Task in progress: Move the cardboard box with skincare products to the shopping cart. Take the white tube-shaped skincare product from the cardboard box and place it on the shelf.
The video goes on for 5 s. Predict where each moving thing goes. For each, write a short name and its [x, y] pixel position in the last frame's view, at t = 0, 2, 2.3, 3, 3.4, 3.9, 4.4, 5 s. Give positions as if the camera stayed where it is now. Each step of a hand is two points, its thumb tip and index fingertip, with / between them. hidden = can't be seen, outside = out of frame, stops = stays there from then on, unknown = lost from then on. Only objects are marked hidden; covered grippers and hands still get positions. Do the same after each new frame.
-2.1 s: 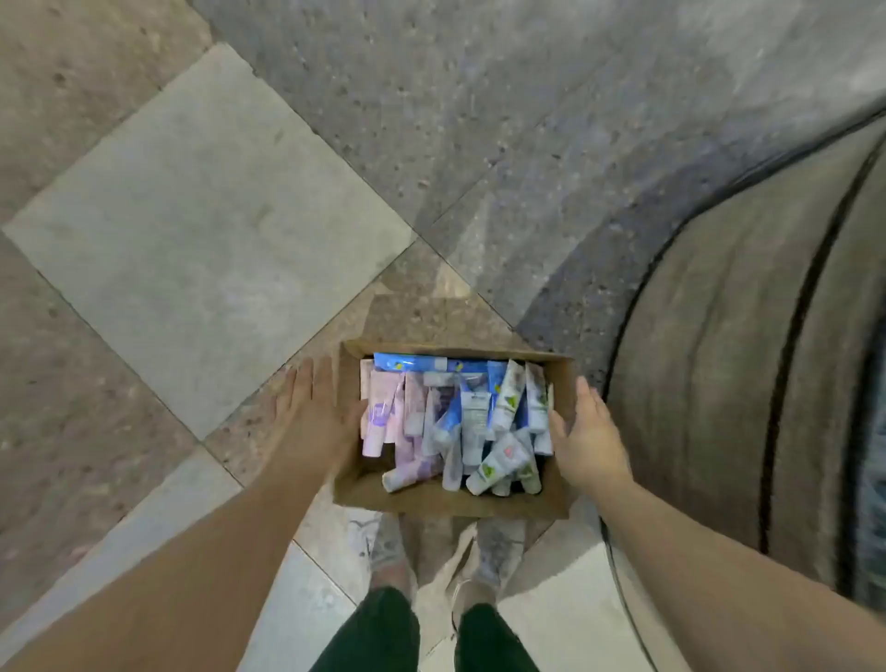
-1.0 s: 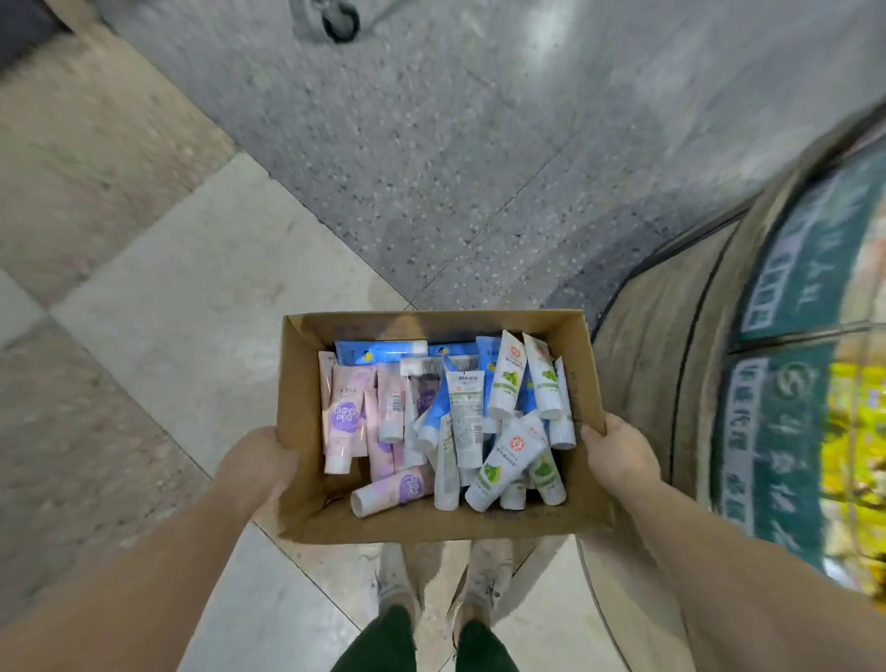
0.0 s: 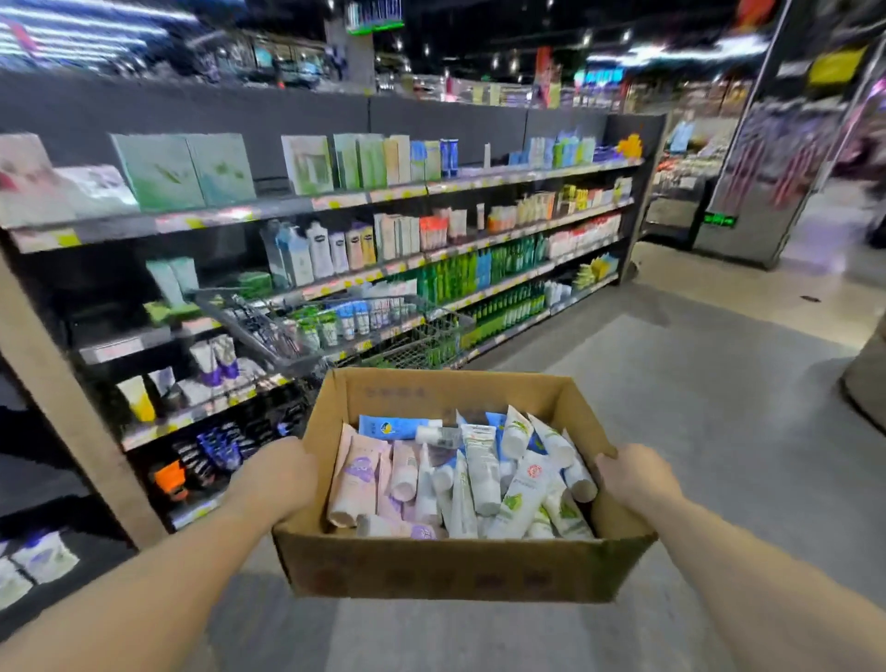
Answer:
open cardboard box of skincare tubes: [457, 485] [400, 369] stops
white tube with green leaf print: [515, 434] [515, 434] [515, 434] [402, 339] [385, 347] [389, 322] [378, 348] [390, 284]
white tube with green leaf print: [552, 442] [552, 442] [552, 442] [552, 442] [411, 335] [423, 345] [404, 349] [407, 284]
right hand: [605, 456]/[612, 480] [435, 337]/[436, 343] [432, 336]/[432, 337] [405, 342]/[409, 343] [415, 338]/[418, 336] [419, 340]/[425, 345] [404, 355]/[409, 356] [411, 296]/[410, 296]

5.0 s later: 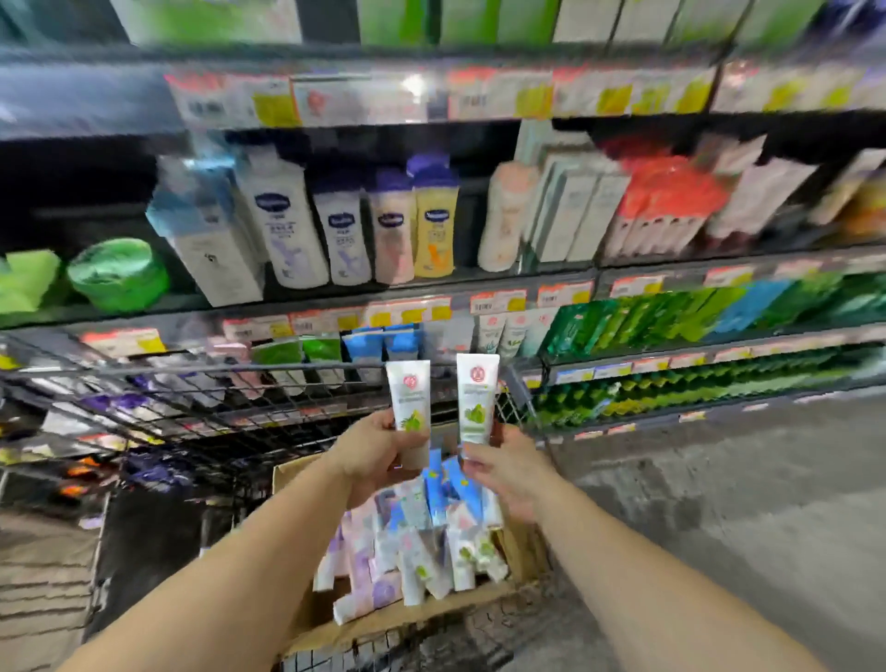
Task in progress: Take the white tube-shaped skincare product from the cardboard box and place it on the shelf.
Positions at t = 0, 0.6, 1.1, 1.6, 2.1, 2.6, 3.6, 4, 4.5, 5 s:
white tube with green leaf print: [410, 410] outside outside outside outside outside outside outside outside outside
white tube with green leaf print: [476, 402] outside outside outside outside outside outside stops
left hand: [429, 438]/[429, 427] outside outside outside outside outside outside outside outside outside
right hand: [461, 454]/[464, 441] outside outside outside outside outside outside outside outside outside

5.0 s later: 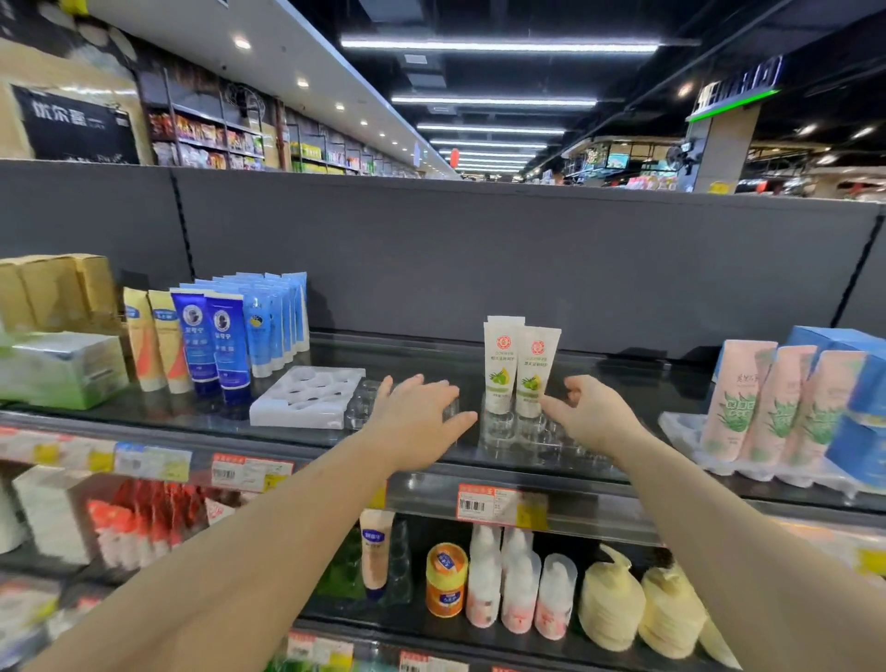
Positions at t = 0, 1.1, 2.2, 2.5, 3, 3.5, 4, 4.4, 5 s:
white tube with green leaf print: hidden hidden outside outside outside outside outside outside [378, 437]
white tube with green leaf print: hidden hidden hidden outside outside outside outside outside [464, 507]
left hand: [473, 406]/[460, 381] outside outside outside outside outside outside outside [386, 477]/[400, 464]
right hand: [537, 395]/[565, 377] outside outside outside outside outside outside outside [453, 529]/[475, 510]

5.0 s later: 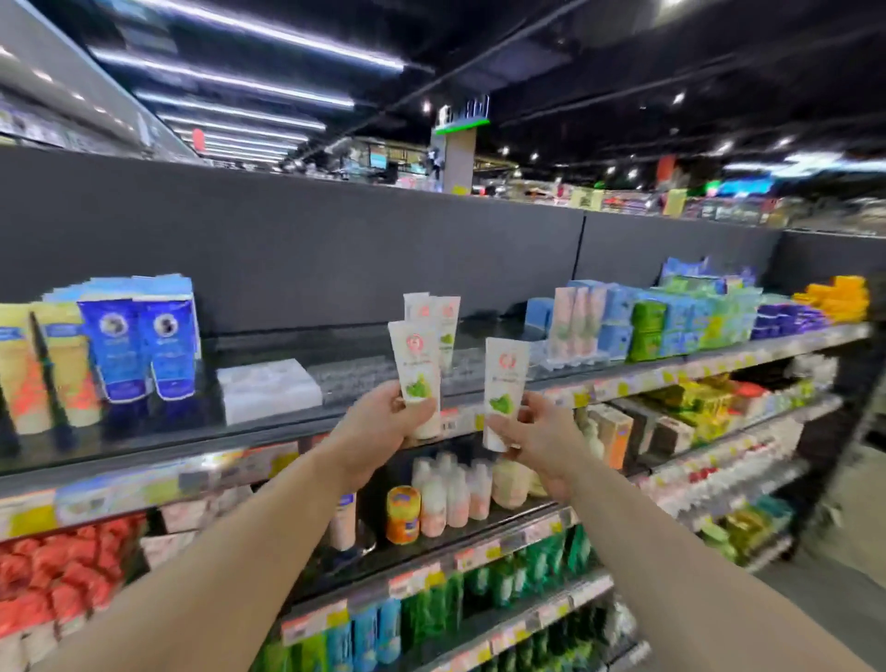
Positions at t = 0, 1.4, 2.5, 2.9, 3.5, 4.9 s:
white tube with green leaf print: [417, 378] [447, 340] [495, 318] [485, 327] [485, 329] hidden
white tube with green leaf print: [504, 392] [470, 327] [469, 329] [469, 329] [469, 329] hidden
left hand: [434, 402]/[438, 392] [462, 350]/[454, 339] [491, 373]/[473, 356] stops
right hand: [483, 419]/[489, 405] [460, 343]/[457, 331] [489, 326]/[496, 317] [483, 334]/[481, 323] [483, 340]/[484, 329] unknown

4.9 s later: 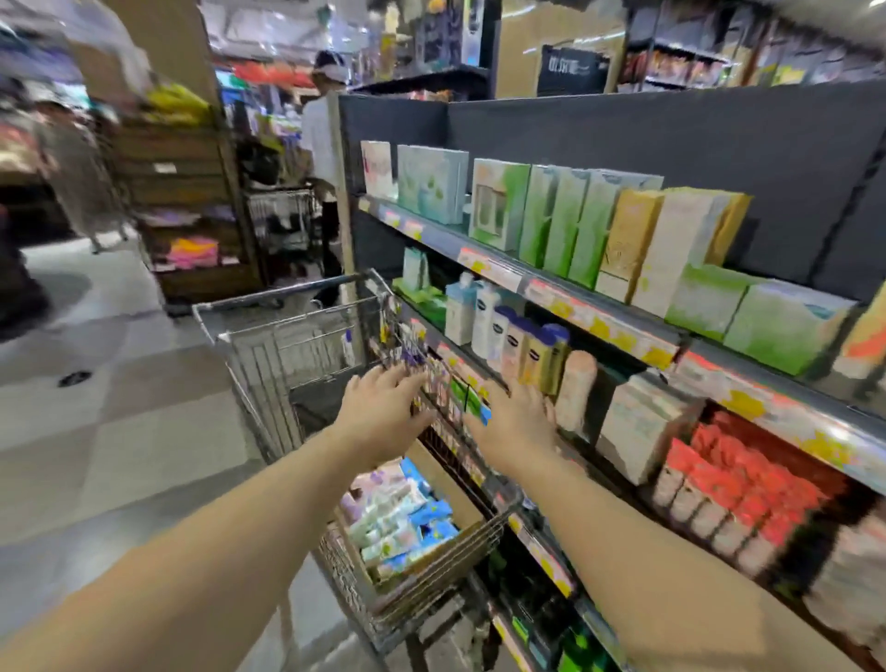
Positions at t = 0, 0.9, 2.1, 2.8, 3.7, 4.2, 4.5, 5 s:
white tube with green leaf print: hidden hidden hidden [430, 488] [435, 454] [538, 420] [767, 542] hidden
white tube with green leaf print: hidden hidden hidden hidden [419, 441] [513, 399] [695, 487] hidden
left hand: [437, 408]/[425, 370] [433, 399]/[427, 378] [412, 511]/[401, 510] [402, 483]/[396, 485] [425, 435]/[418, 437] [501, 419]/[515, 420] [704, 544]/[716, 522] unknown
right hand: [464, 409]/[489, 381] [458, 402]/[478, 385] [413, 518]/[429, 514] [410, 496]/[422, 499] [417, 460]/[423, 460] [502, 424]/[521, 430] [701, 552]/[724, 529] unknown

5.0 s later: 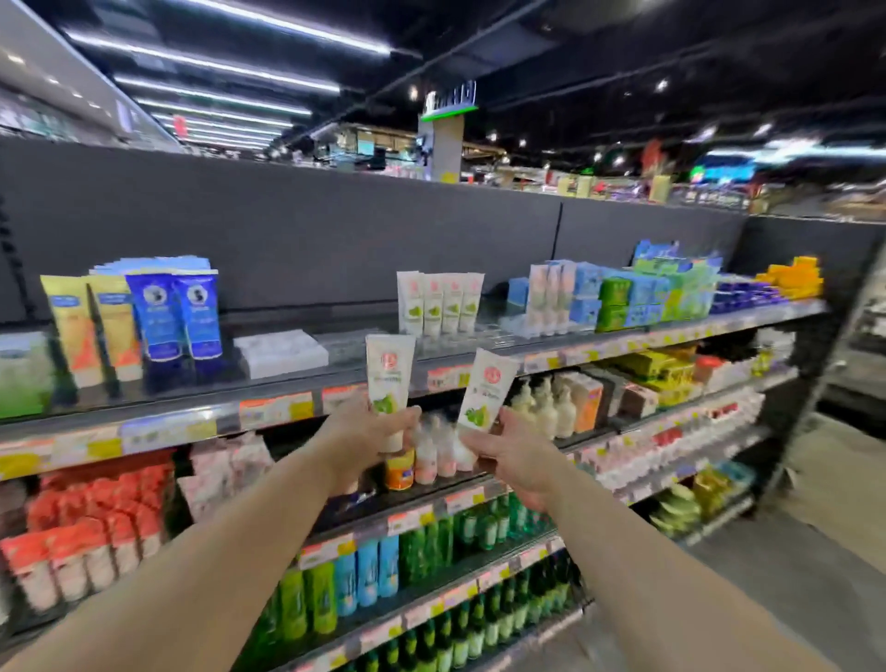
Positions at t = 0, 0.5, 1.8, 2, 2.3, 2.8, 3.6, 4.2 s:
white tube with green leaf print: [483, 402] [509, 314] [483, 301] [481, 304] [492, 297] stops
white tube with green leaf print: [389, 389] [430, 297] [451, 307] [450, 307] [448, 306] [436, 298] [421, 308] [426, 306]
left hand: [420, 413]/[411, 408] [448, 311]/[443, 300] [464, 319]/[455, 306] [464, 320]/[454, 307] [462, 316]/[453, 305] [435, 334]/[421, 332] [434, 337]/[423, 338] [430, 344]/[400, 329]
right hand: [455, 435]/[461, 422] [494, 335]/[499, 325] [479, 313]/[486, 302] [478, 317]/[484, 305] [485, 294]/[496, 286] [431, 303]/[431, 297] [419, 319]/[423, 316] [428, 313]/[434, 307]

